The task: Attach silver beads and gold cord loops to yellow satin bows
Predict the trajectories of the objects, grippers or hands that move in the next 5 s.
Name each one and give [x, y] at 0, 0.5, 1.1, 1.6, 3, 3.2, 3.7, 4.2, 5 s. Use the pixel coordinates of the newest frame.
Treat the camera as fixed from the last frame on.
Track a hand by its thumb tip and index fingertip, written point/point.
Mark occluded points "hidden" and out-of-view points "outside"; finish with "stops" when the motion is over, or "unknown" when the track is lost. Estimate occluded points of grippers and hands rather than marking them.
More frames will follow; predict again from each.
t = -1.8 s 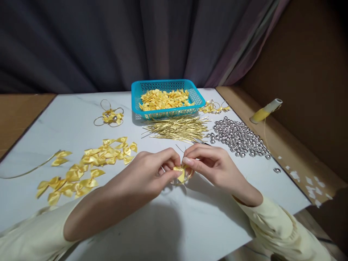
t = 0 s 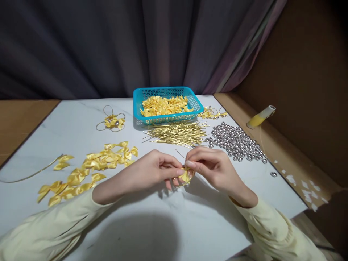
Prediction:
yellow satin bow with silver bead and gold loop: [186, 176] [182, 156] [186, 158] [186, 158] [188, 156] [188, 158] [185, 158] [186, 161] [184, 163]
sewing needle with yellow thread: hidden [195, 163] [191, 168] [191, 169] [192, 166] [192, 167] hidden hidden hidden
left hand: [187, 171]/[188, 181] [182, 158]/[181, 166] [184, 161]/[185, 171] [183, 159]/[185, 171] [185, 161]/[184, 169] [185, 163]/[185, 171] [187, 163]/[182, 176] [184, 164]/[185, 178] [181, 165]/[185, 178]
right hand: [188, 164]/[187, 172] [202, 162]/[207, 173] [196, 173]/[204, 185] [198, 176]/[208, 186] [195, 171]/[201, 183] [196, 173]/[200, 184] [201, 173]/[203, 183] [202, 175]/[204, 187] [197, 177]/[200, 188]

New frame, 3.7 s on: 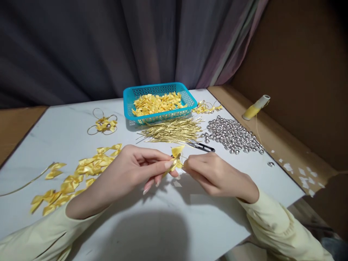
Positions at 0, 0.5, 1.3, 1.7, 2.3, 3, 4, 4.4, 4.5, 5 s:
yellow satin bow with silver bead and gold loop: [176, 159] [177, 161] [175, 163] [170, 162] [168, 161] [171, 171] [164, 162] [170, 169] [170, 172] [171, 178]
left hand: [177, 164]/[172, 178] [174, 166]/[175, 179] [171, 167]/[175, 180] [167, 164]/[171, 178] [164, 166]/[167, 182] [168, 174]/[171, 187] [164, 167]/[162, 177] [166, 176]/[167, 187] [168, 177]/[166, 189] [169, 186]/[167, 197]
right hand: [194, 172]/[196, 182] [194, 174]/[197, 186] [190, 177]/[193, 188] [177, 176]/[180, 183] [176, 184]/[183, 195] [176, 181]/[175, 191] [203, 186]/[200, 181] [178, 193]/[176, 191] [176, 194]/[179, 195] [170, 196]/[175, 200]

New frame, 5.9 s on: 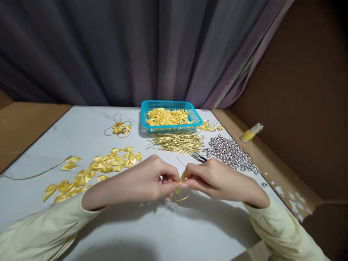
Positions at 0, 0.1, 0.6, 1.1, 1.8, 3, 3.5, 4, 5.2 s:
yellow satin bow with silver bead and gold loop: [181, 186] [180, 187] [178, 189] [180, 196] [180, 195] [181, 182] [181, 184] [182, 180] [178, 190]
sewing needle with yellow thread: hidden hidden [180, 175] [228, 116] [204, 98] hidden hidden hidden [168, 160]
left hand: [181, 187]/[172, 199] [175, 187]/[173, 199] [171, 192]/[171, 204] [173, 199]/[172, 210] [178, 195]/[176, 203] [181, 183]/[176, 193] [180, 183]/[174, 193] [181, 182]/[179, 191] [171, 191]/[168, 201]
right hand: [185, 185]/[190, 185] [185, 184]/[190, 186] [186, 180]/[192, 185] [233, 104]/[245, 126] [218, 88]/[211, 101] [195, 189]/[187, 182] [193, 188]/[189, 187] [200, 186]/[198, 178] [164, 146]/[160, 138]

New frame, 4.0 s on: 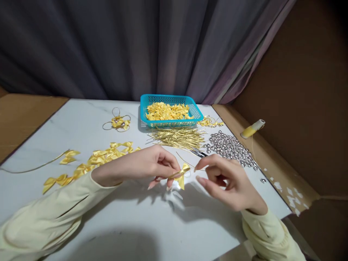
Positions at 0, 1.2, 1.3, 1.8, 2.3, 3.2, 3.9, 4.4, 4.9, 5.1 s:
yellow satin bow with silver bead and gold loop: [182, 175] [178, 184] [178, 185] [178, 193] [176, 182] [177, 195] [176, 166] [178, 167] [180, 166] [181, 166]
sewing needle with yellow thread: hidden [168, 153] [169, 148] [200, 119] hidden hidden hidden hidden hidden hidden
left hand: [180, 176]/[178, 186] [170, 186]/[167, 196] [172, 188]/[168, 198] [171, 194]/[169, 204] [167, 185]/[167, 195] [163, 196]/[156, 210] [178, 166]/[165, 180] [176, 167]/[166, 181] [179, 166]/[170, 180] [180, 165]/[174, 179]
right hand: [200, 181]/[198, 173] [164, 138]/[159, 128] [161, 130]/[160, 123] [181, 106]/[190, 102] [193, 145]/[198, 154] [188, 201]/[187, 205] [188, 171]/[187, 177] [184, 169]/[186, 156] [196, 168]/[190, 161] [197, 166]/[193, 160]

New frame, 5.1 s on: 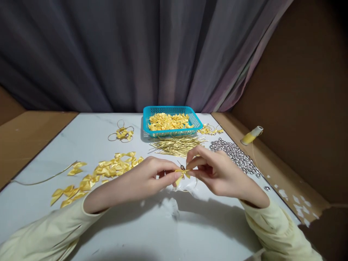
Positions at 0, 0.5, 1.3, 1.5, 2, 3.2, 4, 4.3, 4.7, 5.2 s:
yellow satin bow with silver bead and gold loop: [183, 175] [184, 177] [173, 163] [173, 161] [174, 166] [176, 169] [174, 160] [175, 155] [183, 163] [185, 165]
sewing needle with yellow thread: hidden hidden hidden hidden [263, 152] [228, 129] [290, 169] [241, 171] [191, 173] [184, 173]
left hand: [181, 174]/[176, 187] [182, 176]/[173, 190] [169, 164]/[161, 174] [168, 163]/[159, 173] [168, 164]/[159, 172] [176, 165]/[164, 181] [170, 161]/[162, 173] [171, 157]/[165, 170] [177, 170]/[172, 186] [180, 173]/[174, 191]
right hand: [198, 174]/[193, 169] [193, 173]/[189, 173] [218, 172]/[212, 158] [239, 162]/[229, 156] [276, 149]/[275, 143] [228, 131]/[231, 116] [343, 129]/[337, 130] unknown

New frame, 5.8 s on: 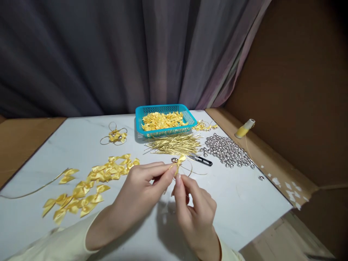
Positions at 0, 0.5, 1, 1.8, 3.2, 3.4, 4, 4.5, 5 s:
yellow satin bow with silver bead and gold loop: [179, 162] [181, 163] [178, 164] [179, 166] [173, 158] [173, 161] [186, 188] [181, 172] [179, 168]
sewing needle with yellow thread: [178, 171] [179, 173] [177, 175] [180, 171] [195, 190] [189, 194] [183, 154] [208, 181] [208, 204]
left hand: [175, 170]/[168, 190] [177, 174]/[174, 188] [174, 172]/[175, 182] [174, 175]/[175, 182] [170, 166]/[169, 173] [169, 170]/[169, 177] [179, 197]/[176, 204] [175, 183]/[177, 186] [174, 179]/[173, 184]
right hand: [181, 185]/[175, 183] [180, 184]/[173, 185] [178, 184]/[172, 181] [184, 176]/[182, 174] [201, 194]/[195, 194] [196, 207]/[191, 216] [182, 154]/[184, 163] [216, 182]/[216, 189] [228, 211]/[217, 220]

